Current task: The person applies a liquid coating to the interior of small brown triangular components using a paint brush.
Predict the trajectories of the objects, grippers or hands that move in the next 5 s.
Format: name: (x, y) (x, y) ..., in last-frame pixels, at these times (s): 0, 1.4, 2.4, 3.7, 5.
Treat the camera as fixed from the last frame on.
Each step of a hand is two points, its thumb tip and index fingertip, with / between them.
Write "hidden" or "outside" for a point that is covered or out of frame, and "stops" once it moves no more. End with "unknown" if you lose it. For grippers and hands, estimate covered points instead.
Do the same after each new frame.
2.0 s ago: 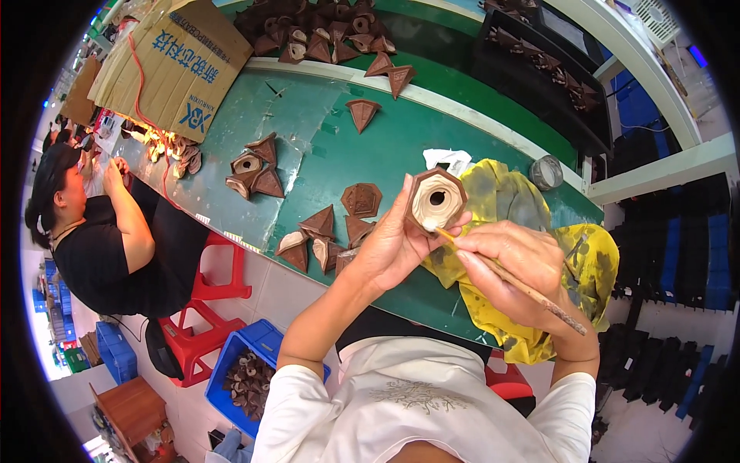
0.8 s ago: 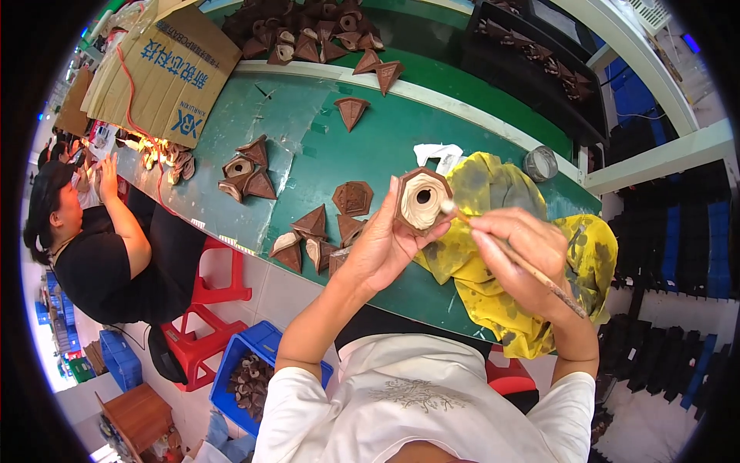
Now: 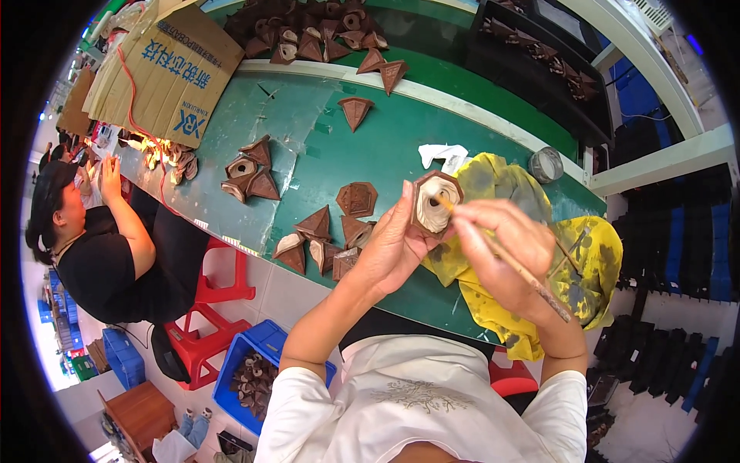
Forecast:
wooden paint brush: (505, 258) (530, 247) (476, 274) (500, 265) (513, 262)
brown pyramid component with cream interior: (436, 204) (315, 89) stops
brown pyramid component with cream interior: (357, 199) (360, 162) (413, 199) (410, 208) (418, 217)
left hand: (398, 180)/(439, 176) (329, 152)/(364, 140) (379, 187)/(411, 168) (374, 189)/(411, 181) (383, 191)/(423, 186)
right hand: (465, 224)/(467, 211) (490, 234)/(494, 224) (427, 243)/(429, 230) (450, 250)/(452, 235) (472, 233)/(472, 224)

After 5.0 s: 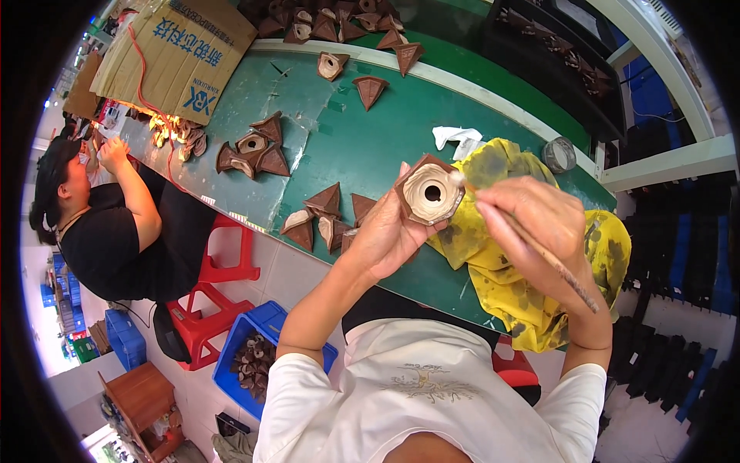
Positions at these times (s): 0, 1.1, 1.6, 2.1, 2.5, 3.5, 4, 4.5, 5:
wooden paint brush: (527, 241) (551, 212) (559, 209) (558, 205) (530, 211) (541, 242) (529, 239) (509, 250) (530, 252)
brown pyramid component with cream interior: (332, 65) hidden (341, 53) (346, 27) stops
brown pyramid component with cream interior: (431, 193) (358, 25) hidden hidden hidden hidden hidden hidden hidden
brown pyramid component with cream interior: (369, 90) (369, 90) (382, 67) (347, 43) stops
brown pyramid component with cream interior: (269, 126) (269, 126) (269, 126) (270, 126) (270, 126) (445, 193) (444, 188) (448, 189) (444, 198)
left hand: (396, 166)/(436, 165) (355, 19)/(355, 31) (403, 79)/(347, 37) (366, 54)/(340, 28) (298, 129)/(264, 120) (442, 221)/(441, 159) (442, 212)/(438, 160) (444, 216)/(441, 162) (438, 220)/(442, 166)
right hand: (486, 210)/(487, 199) (523, 192)/(527, 183) (535, 195)/(537, 186) (536, 191)/(534, 182) (503, 196)/(504, 187) (495, 211)/(499, 197) (485, 203)/(488, 190) (467, 218)/(471, 203) (480, 224)/(482, 207)

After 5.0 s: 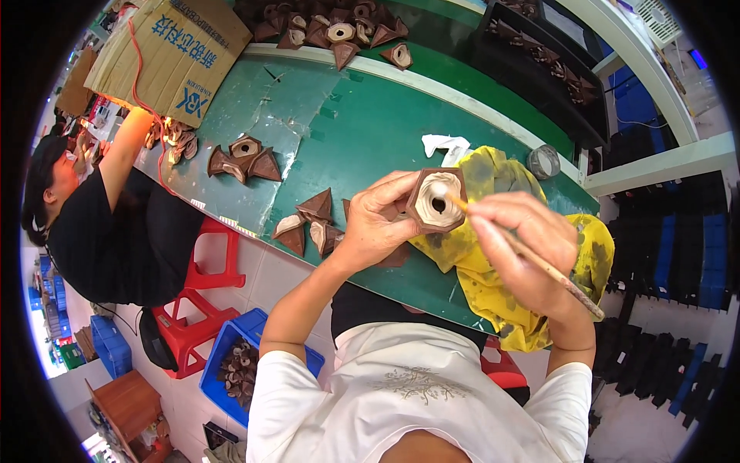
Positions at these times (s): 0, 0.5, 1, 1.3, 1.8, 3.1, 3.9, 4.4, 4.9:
wooden paint brush: (520, 251) (507, 249) (520, 248) (528, 235) (530, 227) (608, 187) (563, 166) stops
brown pyramid component with cream interior: (438, 201) (436, 195) (426, 196) (425, 198) (426, 202) (399, 193) (403, 199) stops
left hand: (429, 224)/(433, 172) (425, 216)/(429, 170) (421, 215)/(416, 168) (428, 221)/(417, 175) (427, 222)/(422, 177) (383, 192)/(392, 163) (392, 192)/(401, 175) (395, 192)/(400, 175) (389, 197)/(403, 174)
right hand: (472, 226)/(475, 210) (458, 231)/(460, 218) (473, 232)/(473, 221) (485, 213)/(487, 203) (488, 209)/(489, 199) (586, 176)/(585, 177) (543, 167)/(545, 166) (548, 160)/(548, 161) (548, 159)/(549, 160)

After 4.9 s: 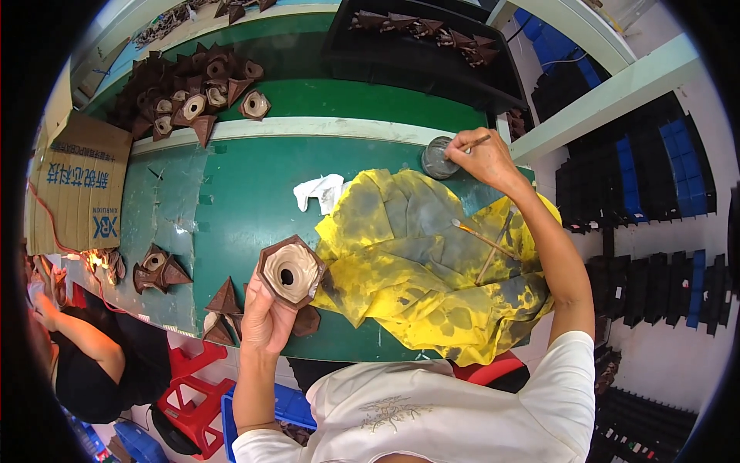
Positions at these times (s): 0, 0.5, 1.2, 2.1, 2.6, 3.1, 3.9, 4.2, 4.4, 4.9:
wooden paint brush: (465, 147) (465, 150) (475, 151) (479, 180) (485, 187) (480, 193) (487, 191) (485, 194) (490, 189) (480, 198)
brown pyramid component with cream interior: (290, 273) (292, 272) hidden (296, 273) (301, 272) stops
right hand: (449, 150)/(451, 150) (446, 153)/(449, 151) (454, 156)/(457, 155) (461, 177)/(461, 170) (465, 181)/(465, 174) (466, 183)/(465, 174) (469, 183)/(467, 174) (469, 184)/(468, 175) (471, 182)/(470, 173) (468, 188)/(467, 181)

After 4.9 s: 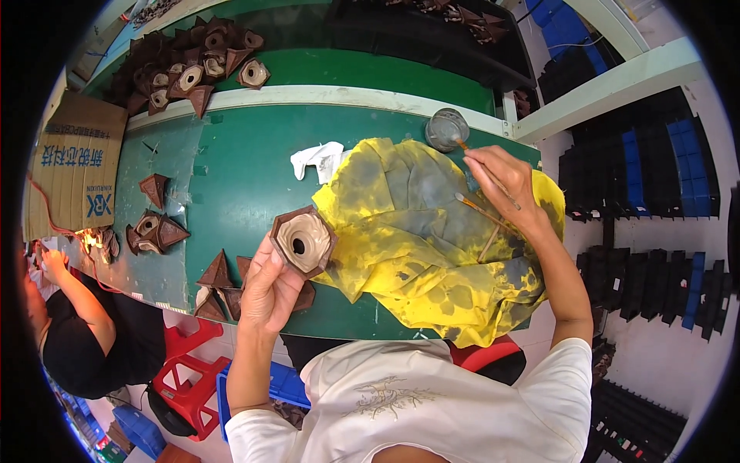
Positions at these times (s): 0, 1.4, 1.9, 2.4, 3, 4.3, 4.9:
wooden paint brush: (487, 172) (496, 271) (500, 311) (515, 319) (552, 308) (536, 304) (487, 372)
brown pyramid component with cream interior: (302, 242) (311, 248) (300, 258) (295, 269) (299, 278) (317, 298) (339, 306)
left hand: (275, 253)/(289, 218) (277, 261)/(295, 223) (267, 271)/(283, 233) (262, 282)/(280, 239) (262, 283)/(286, 237) (293, 277)/(316, 241) (309, 276)/(342, 247)
right hand: (474, 162)/(474, 154) (471, 277)/(475, 277) (483, 296)/(491, 289) (501, 312)/(503, 310) (533, 291)/(532, 290) (519, 291)/(516, 293) (467, 356)/(473, 357)

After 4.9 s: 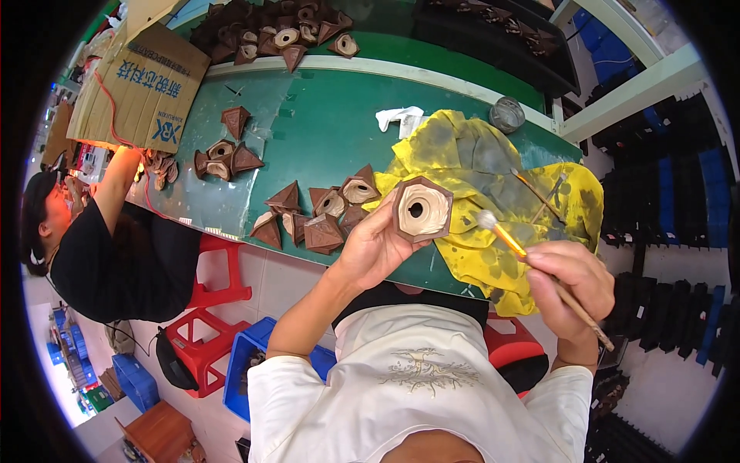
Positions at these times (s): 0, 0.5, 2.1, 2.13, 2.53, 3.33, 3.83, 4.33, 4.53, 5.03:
wooden paint brush: (547, 277) (493, 257) (482, 275) (482, 268) (497, 259) (515, 260) (508, 235) (500, 200) (477, 210) (438, 246)
brown pyramid component with cream interior: (422, 210) (418, 216) (416, 215) (415, 215) (408, 205) (369, 128) (323, 126) stops
brown pyramid component with cream interior: (235, 120) (235, 120) (235, 120) (235, 120) (235, 120) (235, 120) (240, 115) (306, 119) (346, 175) (372, 196)
left hand: (388, 198)/(421, 180) (390, 197)/(420, 185) (386, 198)/(416, 186) (386, 198)/(416, 186) (379, 192)/(409, 178) (364, 107)/(374, 115) (252, 106)/(221, 98) (322, 142)/(290, 92) (370, 200)/(333, 140) (380, 212)/(358, 156)
right hand: (528, 266)/(537, 254) (461, 245)/(465, 229) (450, 261)/(452, 247) (452, 258)/(455, 244) (470, 246)/(473, 234) (497, 246)/(497, 238) (482, 232)/(483, 220) (473, 195)/(470, 179) (445, 211)/(438, 189) (405, 229)/(398, 209)

